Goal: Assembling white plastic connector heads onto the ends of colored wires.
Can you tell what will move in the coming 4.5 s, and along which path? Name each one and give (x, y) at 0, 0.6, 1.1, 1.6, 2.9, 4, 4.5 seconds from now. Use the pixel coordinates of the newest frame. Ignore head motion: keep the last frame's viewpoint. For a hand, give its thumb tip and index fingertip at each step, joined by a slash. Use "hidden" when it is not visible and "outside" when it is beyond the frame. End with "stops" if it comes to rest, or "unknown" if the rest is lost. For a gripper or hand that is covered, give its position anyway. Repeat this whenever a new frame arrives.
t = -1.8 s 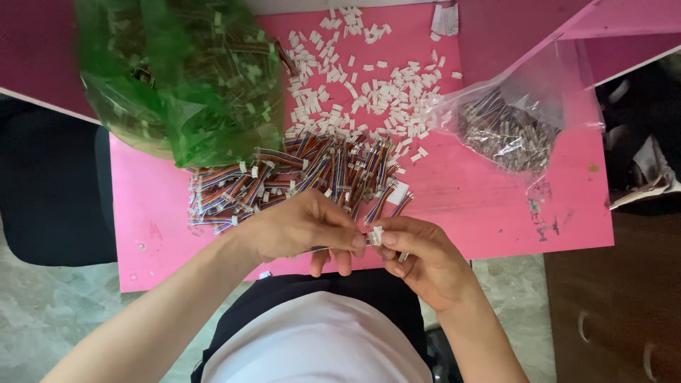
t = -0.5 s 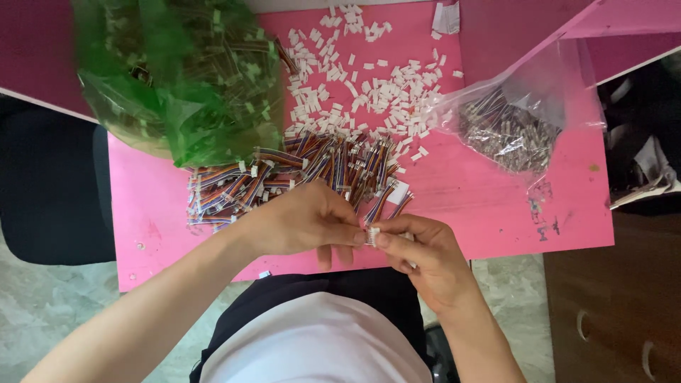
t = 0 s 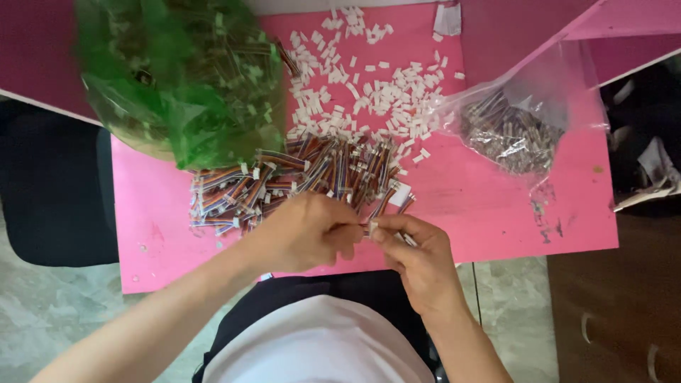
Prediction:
multicolored ribbon wire: (404, 207) (404, 207) (404, 207) (395, 211) (352, 237) (345, 254) (337, 261)
white plastic connector head: hidden hidden hidden hidden hidden (394, 257) (381, 248)
left hand: (351, 235)/(350, 242) (348, 236)/(351, 233) (256, 173)/(262, 166) (340, 219)/(338, 213) (376, 218)/(383, 226) (365, 247)/(375, 249) (361, 255)/(366, 262)
right hand: (376, 235)/(374, 226) (366, 234)/(364, 225) (416, 216)/(412, 222) (392, 227)/(393, 226) (396, 207)/(378, 207) (393, 235)/(375, 228) (397, 247)/(386, 242)

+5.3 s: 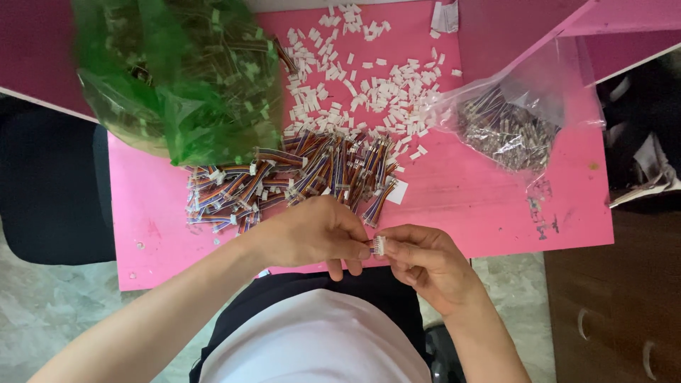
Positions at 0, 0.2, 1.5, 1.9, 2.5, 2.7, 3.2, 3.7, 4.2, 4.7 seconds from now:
multicolored ribbon wire: (343, 249) (343, 248) (343, 227) (337, 228) (232, 165) stops
multicolored ribbon wire: (379, 203) (379, 203) (379, 203) (379, 203) (390, 201) (395, 217) (398, 197) (356, 223) (363, 235) (353, 240)
white plastic connector head: (380, 246) (379, 246) (377, 230) (369, 229) (247, 144) stops
left hand: (364, 253)/(361, 261) (365, 255)/(361, 261) (359, 236)/(361, 239) (345, 230)/(346, 232) (337, 218)/(337, 213) (378, 220)/(390, 226) (387, 234)/(386, 177) (371, 201)/(383, 212) (383, 224)/(392, 231) (369, 234)/(377, 242)
right hand: (393, 247)/(383, 240) (390, 247)/(382, 238) (376, 237)/(373, 227) (381, 232)/(374, 226) (381, 225)/(381, 224) (391, 235)/(389, 235) (391, 224)/(378, 227) (394, 242)/(380, 237) (402, 211)/(387, 210) (402, 233)/(391, 221)

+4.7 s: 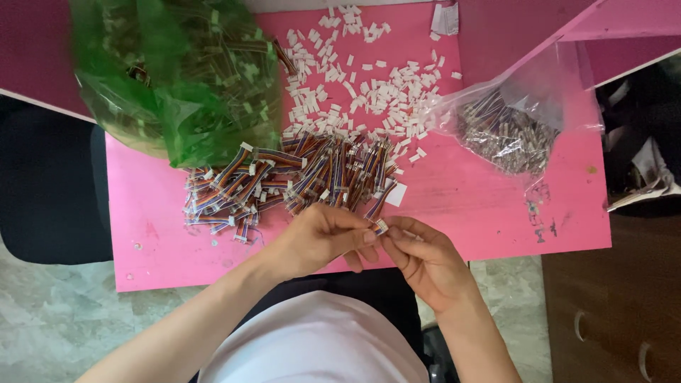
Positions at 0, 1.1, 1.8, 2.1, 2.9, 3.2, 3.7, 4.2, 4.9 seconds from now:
multicolored ribbon wire: (353, 243) (335, 256) (337, 253) (332, 257) (342, 237) (342, 243) (342, 231) (345, 227) (335, 225)
white plastic connector head: hidden (382, 248) (380, 246) (379, 253) (376, 236) (373, 239) (374, 228) (374, 227) (363, 228)
left hand: (368, 235)/(377, 243) (363, 252)/(363, 267) (364, 255)/(365, 262) (360, 255)/(362, 264) (366, 246)/(359, 254) (354, 244)/(350, 251) (359, 235)/(354, 234) (361, 227)/(361, 211) (334, 225)/(343, 213)
right hand: (402, 234)/(390, 222) (398, 247)/(385, 236) (397, 248)/(385, 237) (393, 255)/(383, 243) (378, 245)/(375, 234) (381, 247)/(377, 233) (379, 237)/(374, 226) (382, 235)/(375, 221) (375, 231)/(368, 224)

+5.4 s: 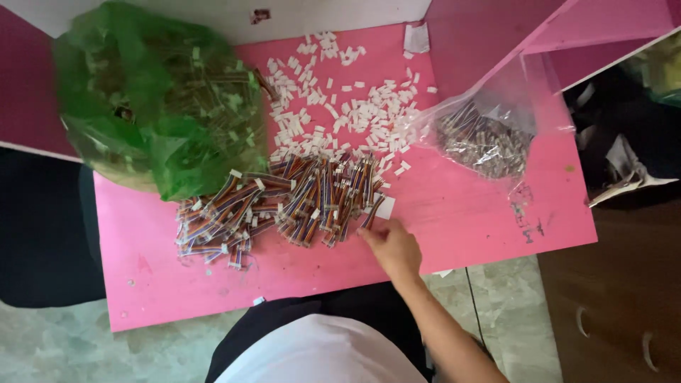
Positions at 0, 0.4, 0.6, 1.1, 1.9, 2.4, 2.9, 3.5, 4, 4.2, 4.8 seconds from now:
multicolored ribbon wire: (371, 215) (374, 217) (384, 210) (368, 223) (320, 249) (317, 256) (304, 274) (256, 252) (218, 299) (211, 287) (215, 299)
white plastic connector head: hidden hidden hidden hidden hidden hidden (367, 249) (314, 267) (289, 286) (279, 294) (296, 273)
right hand: (362, 233)/(381, 234) (360, 237)/(372, 240) (364, 229)/(378, 233) (380, 246)/(375, 247) (345, 284)/(332, 281) (377, 233)/(358, 232) (381, 238)/(356, 226) (321, 271)/(319, 264) (315, 257)/(318, 259) (304, 257)/(301, 263) (293, 277)/(299, 274)

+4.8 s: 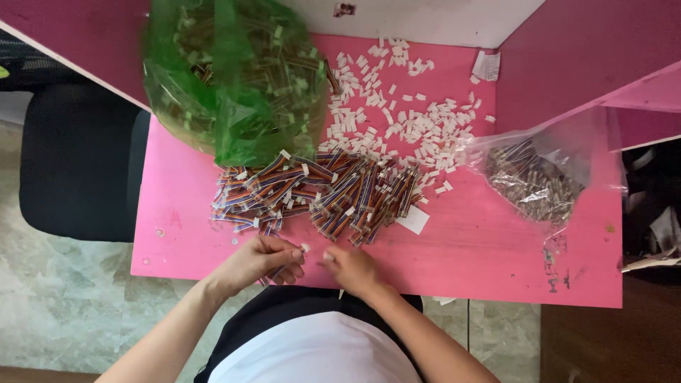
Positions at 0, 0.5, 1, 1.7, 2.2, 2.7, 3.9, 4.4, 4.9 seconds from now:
multicolored ribbon wire: (283, 266) (336, 260) (342, 262) (348, 260) (347, 262) (350, 263) (351, 263) (350, 260) (352, 253)
white plastic connector head: (328, 257) (376, 241) (378, 258) (389, 255) (388, 259) (389, 264) (389, 265) (387, 262) (389, 253)
left hand: (296, 250)/(302, 262) (351, 256)/(355, 266) (363, 263)/(365, 273) (372, 263)/(366, 275) (369, 260)/(364, 273) (376, 272)/(367, 283) (372, 268)/(368, 278) (375, 267)/(364, 280) (368, 256)/(362, 261)
right hand: (322, 261)/(327, 259) (379, 235)/(364, 229) (390, 258)/(373, 247) (399, 258)/(382, 246) (394, 263)/(383, 248) (398, 266)/(384, 253) (397, 270)/(386, 254) (391, 268)/(382, 253) (385, 258)/(381, 248)

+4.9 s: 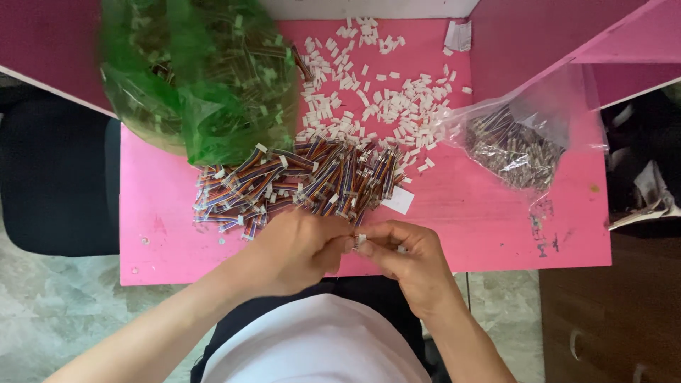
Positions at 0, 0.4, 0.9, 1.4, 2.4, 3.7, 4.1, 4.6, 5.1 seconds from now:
multicolored ribbon wire: hidden hidden hidden hidden (353, 191) (366, 248) (368, 245) (367, 251) (348, 238)
left hand: (342, 245)/(336, 251) (347, 238)/(349, 252) (344, 243)/(355, 240) (332, 239)/(338, 234) (355, 193)/(341, 199) (388, 232)/(395, 238) (390, 237)/(391, 245) (389, 235)/(392, 243) (367, 219)/(376, 229)
right hand: (363, 246)/(358, 236) (367, 241)/(361, 229) (367, 244)/(361, 232) (356, 241)/(350, 228) (417, 275)/(403, 264) (406, 226)/(394, 229) (406, 220)/(391, 221) (405, 221)/(387, 218) (407, 234)/(389, 207)

